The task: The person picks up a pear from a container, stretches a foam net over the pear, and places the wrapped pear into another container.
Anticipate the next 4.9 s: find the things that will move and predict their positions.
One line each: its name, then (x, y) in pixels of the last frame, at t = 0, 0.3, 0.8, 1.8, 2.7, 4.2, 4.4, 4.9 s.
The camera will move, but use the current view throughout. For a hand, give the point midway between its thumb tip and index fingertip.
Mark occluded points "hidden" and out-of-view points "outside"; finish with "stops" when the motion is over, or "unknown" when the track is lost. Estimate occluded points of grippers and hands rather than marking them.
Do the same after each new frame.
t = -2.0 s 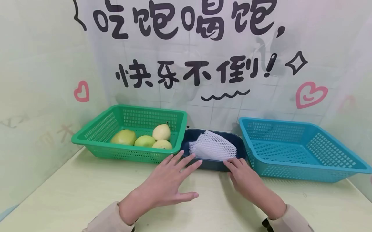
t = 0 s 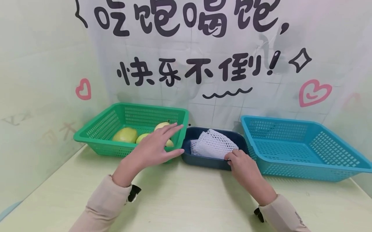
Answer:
pale yellow pear: (169, 143) (169, 143) (169, 143) (165, 143) (165, 142) (168, 129) (172, 129) (180, 137)
left hand: (178, 138) (170, 135) (164, 137) (165, 139) (163, 138) (166, 125) (169, 125) (180, 135)

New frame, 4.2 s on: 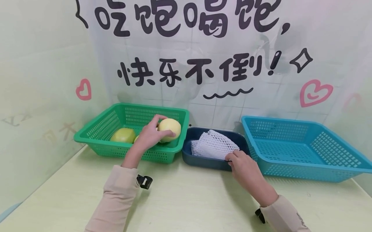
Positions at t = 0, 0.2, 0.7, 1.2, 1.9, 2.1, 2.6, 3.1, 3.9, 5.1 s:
pale yellow pear: (169, 130) (173, 129) (182, 138) (193, 161) (199, 182) (203, 182) (210, 184) (209, 185) stops
left hand: (166, 125) (170, 126) (181, 136) (191, 160) (198, 181) (200, 181) (209, 182) (202, 184) stops

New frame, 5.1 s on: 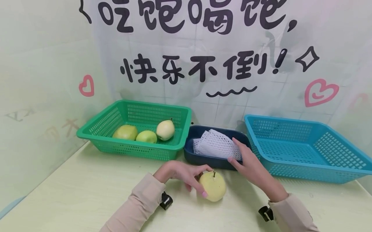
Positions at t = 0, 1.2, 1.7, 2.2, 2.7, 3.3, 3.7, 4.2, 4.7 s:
white foam net sleeve: (220, 145) (221, 146) (228, 141) (232, 138) (226, 143) (212, 156) (216, 159) (217, 164) (215, 170)
right hand: (226, 148) (231, 152) (236, 148) (237, 147) (229, 151) (220, 165) (222, 168) (221, 171) (217, 174)

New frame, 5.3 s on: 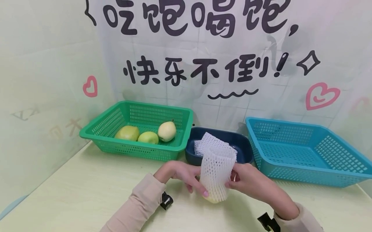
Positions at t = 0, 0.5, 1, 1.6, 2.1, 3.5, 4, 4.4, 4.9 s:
right hand: (220, 182) (220, 183) (219, 184) (223, 187) (222, 187) (217, 180) (213, 179) (214, 179) (215, 187)

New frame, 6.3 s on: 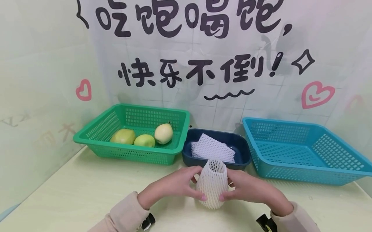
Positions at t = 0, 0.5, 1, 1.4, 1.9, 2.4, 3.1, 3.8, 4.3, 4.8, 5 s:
white foam net sleeve: (213, 185) (212, 186) (211, 187) (213, 183) (214, 185) (212, 193) (210, 195) (211, 195) (212, 194) stops
left hand: (201, 187) (200, 188) (199, 189) (200, 182) (198, 169) (183, 185) (182, 192) (183, 192) (181, 191) (185, 190) (185, 190)

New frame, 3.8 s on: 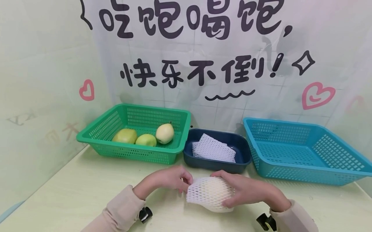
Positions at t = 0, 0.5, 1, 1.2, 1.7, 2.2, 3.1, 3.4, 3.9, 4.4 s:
left hand: (184, 191) (182, 190) (185, 189) (186, 189) (187, 189) (187, 189) (184, 162) (175, 151) (171, 152) (171, 152)

